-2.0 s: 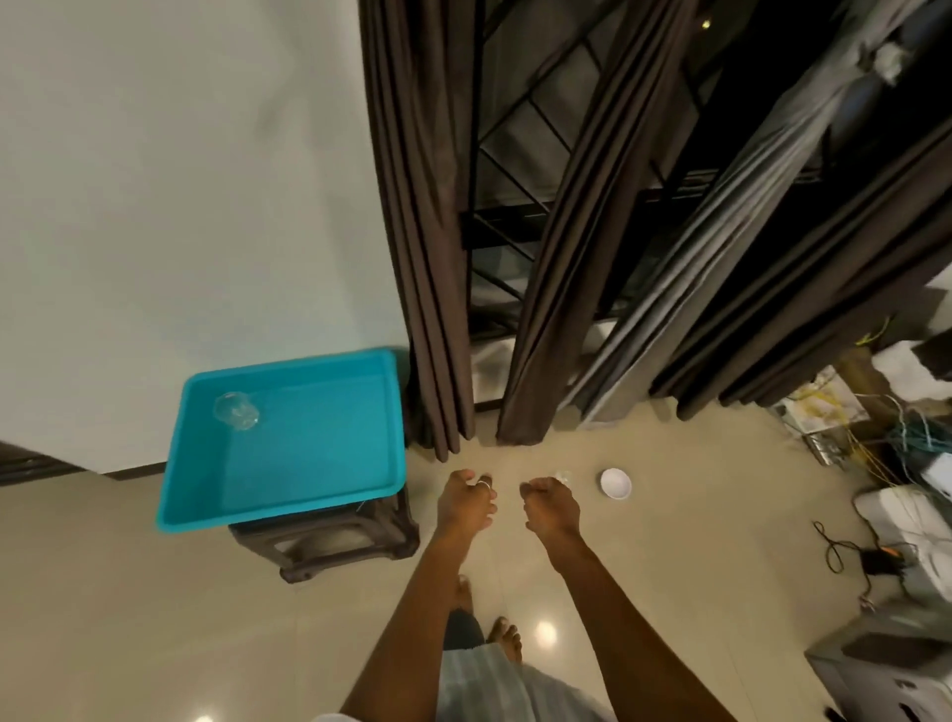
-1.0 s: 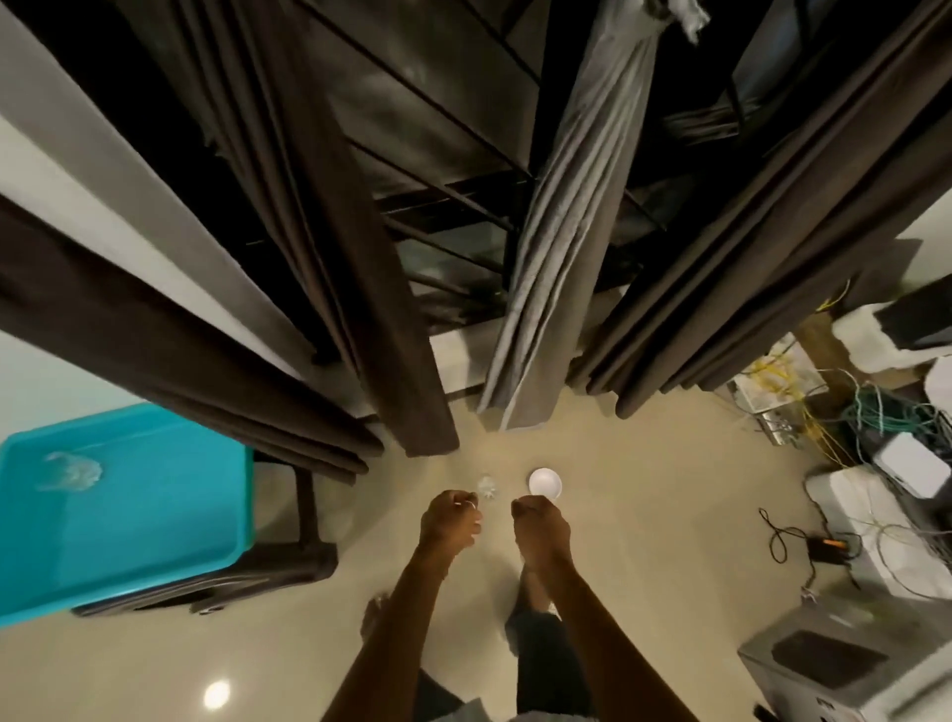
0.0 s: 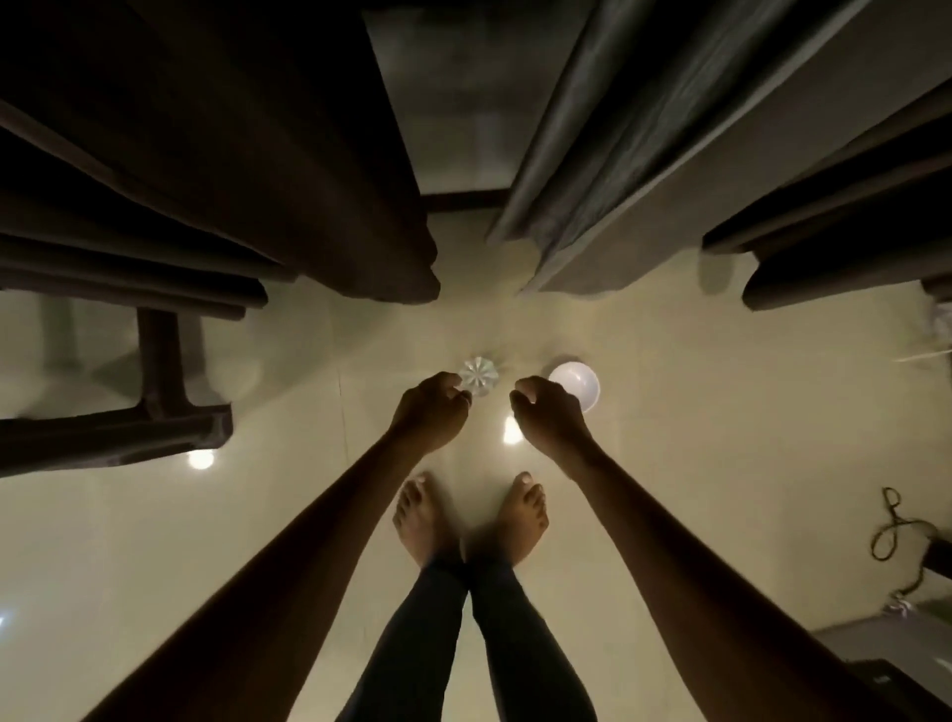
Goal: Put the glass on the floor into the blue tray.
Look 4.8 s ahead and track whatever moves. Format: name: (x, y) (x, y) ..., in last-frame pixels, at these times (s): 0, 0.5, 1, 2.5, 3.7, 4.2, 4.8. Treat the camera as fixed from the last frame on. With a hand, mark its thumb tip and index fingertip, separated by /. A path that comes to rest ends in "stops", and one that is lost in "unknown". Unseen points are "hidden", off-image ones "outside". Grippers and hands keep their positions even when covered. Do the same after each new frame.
right hand: (521, 397)/(514, 403) (493, 385)/(497, 378) (496, 382)/(499, 388) unknown

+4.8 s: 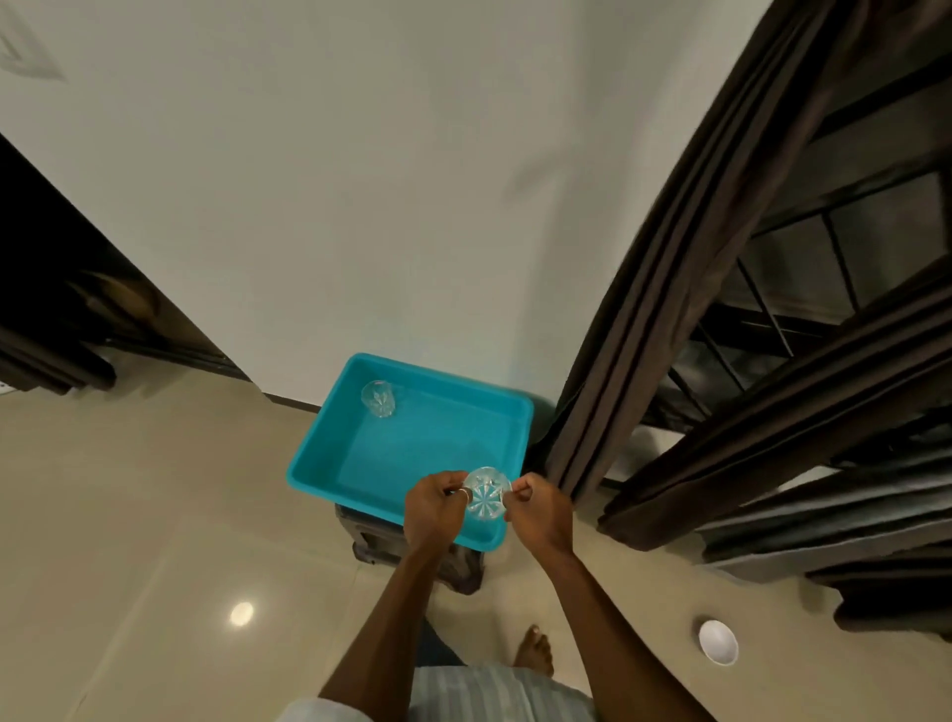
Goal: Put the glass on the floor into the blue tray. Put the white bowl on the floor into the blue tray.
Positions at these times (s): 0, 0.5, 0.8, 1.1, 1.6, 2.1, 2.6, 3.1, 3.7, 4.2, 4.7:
clear drinking glass: (486, 493) (434, 458) (419, 440) (411, 412) (421, 409) stops
left hand: (462, 491)/(466, 481) (409, 448)/(409, 439) (398, 435)/(397, 428) (394, 417)/(400, 408) (404, 416)/(408, 405) (406, 422)/(396, 410) (434, 448)/(433, 442) (505, 545)/(503, 538) (550, 620)/(554, 616) (634, 679)/(639, 674) outside
right hand: (507, 492)/(511, 496) (442, 458)/(445, 458) (426, 442)/(427, 437) (417, 422)/(408, 408) (421, 414)/(420, 402) (427, 425)/(445, 416) (451, 441)/(458, 440) (532, 549)/(530, 542) (598, 642)/(591, 631) outside outside

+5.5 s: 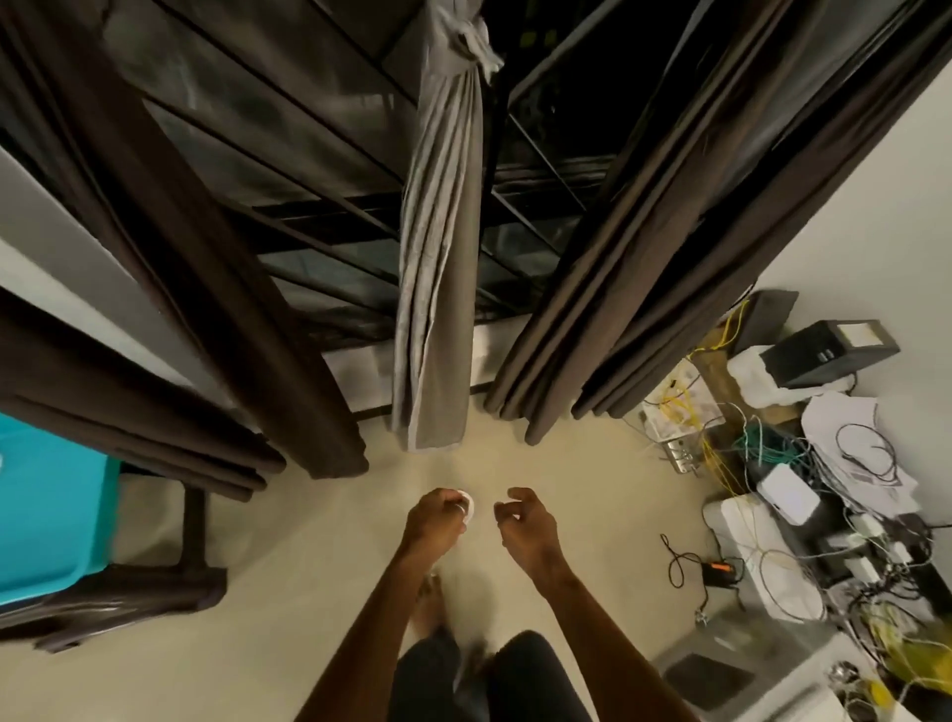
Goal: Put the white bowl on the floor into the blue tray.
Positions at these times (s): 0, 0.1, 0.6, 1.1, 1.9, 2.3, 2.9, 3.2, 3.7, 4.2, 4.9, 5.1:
white bowl: (464, 506) (464, 506) (464, 506) (464, 506) (463, 494) (473, 467) (478, 459) (450, 495) (271, 584) (40, 692) outside outside
left hand: (458, 509)/(473, 502) (457, 498)/(463, 493) (461, 498)/(462, 497) (454, 505)/(441, 501) (447, 487)/(447, 484) (455, 460)/(456, 458) (456, 462)/(461, 461) (421, 502)/(427, 503) (217, 614)/(239, 596) outside outside outside
right hand: (500, 513)/(505, 501) (496, 500)/(501, 494) (489, 505)/(493, 495) (473, 508)/(479, 497) (477, 486)/(477, 483) (490, 464)/(488, 462) (506, 458)/(496, 462) (478, 488)/(469, 489) (292, 570)/(290, 559) (41, 690)/(69, 660) outside outside

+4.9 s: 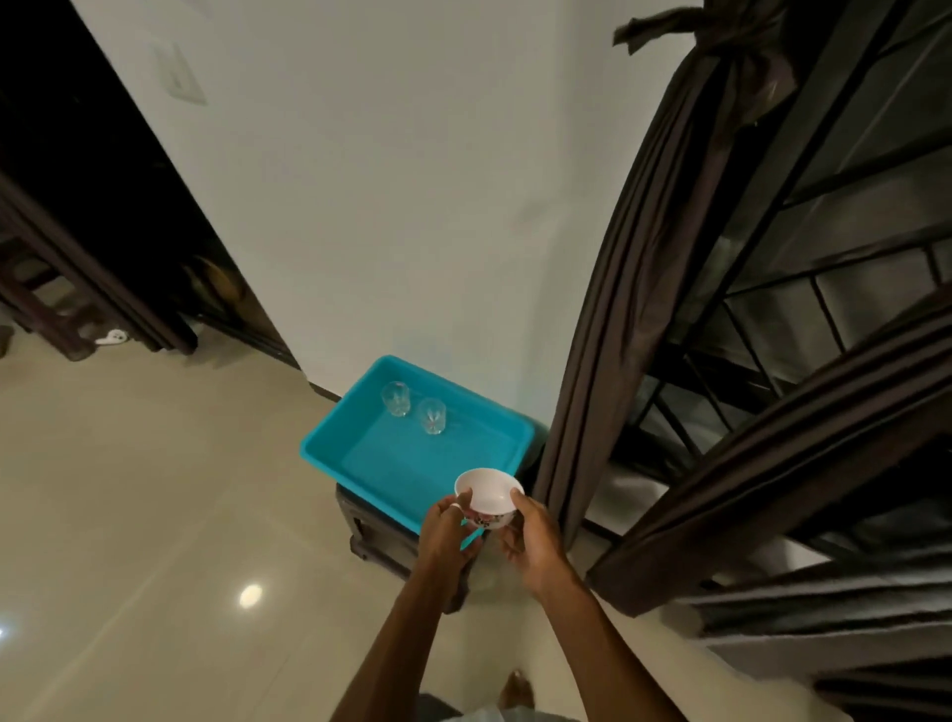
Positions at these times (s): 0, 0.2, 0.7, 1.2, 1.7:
white bowl: (488, 497) (495, 477) (459, 442) (463, 437) (472, 436)
left hand: (468, 495)/(467, 501) (473, 471)/(473, 477) (435, 444)/(443, 442) (442, 438)/(447, 431) (457, 443)/(460, 428)
right hand: (507, 493)/(506, 497) (512, 480)/(512, 484) (468, 442)/(476, 449) (473, 437)/(480, 444) (481, 441)/(491, 443)

